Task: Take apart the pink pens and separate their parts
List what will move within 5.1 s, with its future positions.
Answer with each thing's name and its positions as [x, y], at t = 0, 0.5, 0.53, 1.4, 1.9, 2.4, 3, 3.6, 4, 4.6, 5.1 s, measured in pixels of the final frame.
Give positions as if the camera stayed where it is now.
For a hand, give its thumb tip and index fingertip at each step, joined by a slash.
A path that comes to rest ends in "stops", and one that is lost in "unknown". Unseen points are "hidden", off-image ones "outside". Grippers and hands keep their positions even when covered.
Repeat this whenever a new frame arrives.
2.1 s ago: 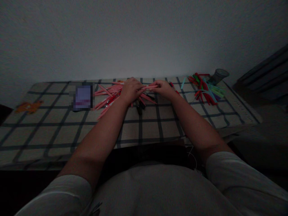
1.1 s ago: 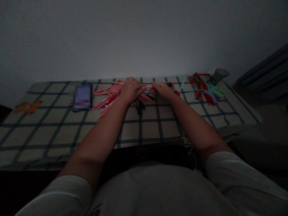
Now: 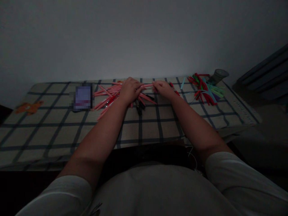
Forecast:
left hand: [144, 87]/[144, 86] [143, 88]/[144, 87] [144, 88]/[145, 87] [144, 89]/[145, 87] [143, 88]/[144, 87] [145, 89]/[144, 87] [146, 89]/[143, 92] [145, 88]/[145, 89] [146, 89]/[144, 90] [145, 88]/[145, 86] [147, 90]/[148, 86]
right hand: [149, 80]/[154, 90] [149, 82]/[154, 89] [149, 82]/[155, 90] [149, 82]/[156, 90] [150, 83]/[153, 87] [151, 82]/[155, 89] [150, 83]/[155, 89] [149, 81]/[155, 89] [149, 83]/[155, 90] [149, 81]/[156, 89] [147, 84]/[148, 86]

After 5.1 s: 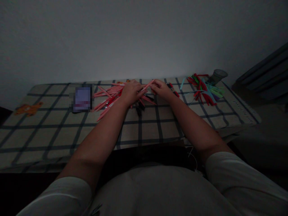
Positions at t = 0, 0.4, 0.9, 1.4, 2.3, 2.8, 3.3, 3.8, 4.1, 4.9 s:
pink pen: [146, 88] [156, 83] [153, 87] [152, 88] [152, 90] [152, 89] [151, 86] stops
left hand: [147, 90]/[148, 87] [147, 98]/[151, 88] [149, 101]/[152, 93] [149, 101]/[152, 94] [150, 103]/[151, 95] [151, 103]/[153, 95] [149, 101]/[150, 95] [149, 97]/[147, 97] [148, 94]/[145, 97] [148, 94]/[144, 97]
right hand: [146, 84]/[148, 87] [153, 72]/[155, 81] [150, 75]/[154, 83] [151, 79]/[152, 85] [149, 82]/[152, 87] [150, 80]/[153, 86] [149, 85]/[150, 87] [147, 86]/[149, 88] stops

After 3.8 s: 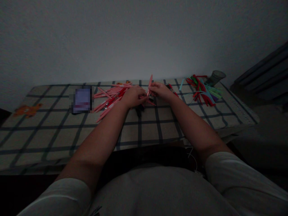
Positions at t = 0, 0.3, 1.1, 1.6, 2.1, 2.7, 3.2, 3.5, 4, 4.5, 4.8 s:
pink pen: [149, 88] [150, 87] [151, 86] [151, 86] [163, 83] [161, 91] [163, 90] [164, 90] [166, 89] stops
left hand: [148, 97]/[147, 98] [148, 95]/[145, 98] [148, 95]/[143, 98] [148, 95]/[144, 98] [147, 95]/[145, 97] [146, 93]/[145, 96] [142, 97]/[146, 93] [140, 97]/[145, 94] stops
right hand: [146, 87]/[149, 89] [145, 88]/[149, 89] [145, 88]/[148, 90] [147, 84]/[148, 88] [162, 80]/[160, 83] [159, 89]/[160, 89] [163, 91]/[161, 86] [164, 90]/[164, 87] [166, 89]/[164, 87] [148, 94]/[146, 93] [147, 97]/[145, 96]

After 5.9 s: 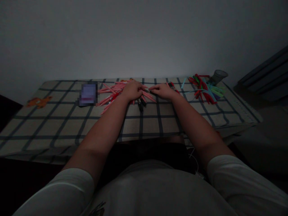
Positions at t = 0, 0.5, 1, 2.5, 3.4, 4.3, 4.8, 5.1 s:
black pen: [146, 91] [144, 84] [141, 78] [147, 86] stops
left hand: [141, 91]/[144, 90] [145, 82]/[142, 87] [144, 78]/[144, 79] [147, 88]/[146, 86] [147, 88]/[147, 88] [146, 87]/[145, 86] stops
right hand: [152, 91]/[148, 91] [149, 88]/[146, 85] [145, 86]/[147, 86] [149, 79]/[154, 89] [150, 78]/[156, 89] [149, 80]/[154, 87] stops

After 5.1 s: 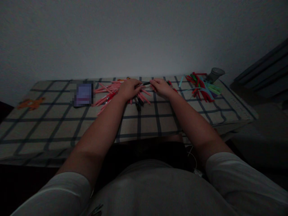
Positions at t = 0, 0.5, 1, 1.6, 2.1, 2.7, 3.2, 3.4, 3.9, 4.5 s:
right hand: [147, 79]/[151, 87] [148, 82]/[151, 86] [146, 80]/[152, 88] [148, 84]/[149, 85] [149, 85]/[149, 85] [149, 80]/[152, 88] stops

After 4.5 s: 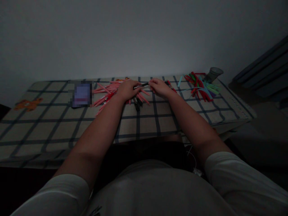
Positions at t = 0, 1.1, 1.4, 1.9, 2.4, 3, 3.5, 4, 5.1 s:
right hand: [148, 83]/[150, 87] [146, 80]/[151, 89] [147, 83]/[150, 87] [146, 81]/[151, 88] [147, 84]/[148, 84] [145, 77]/[152, 85] [148, 82]/[151, 86] [147, 79]/[150, 84] [147, 77]/[151, 81]

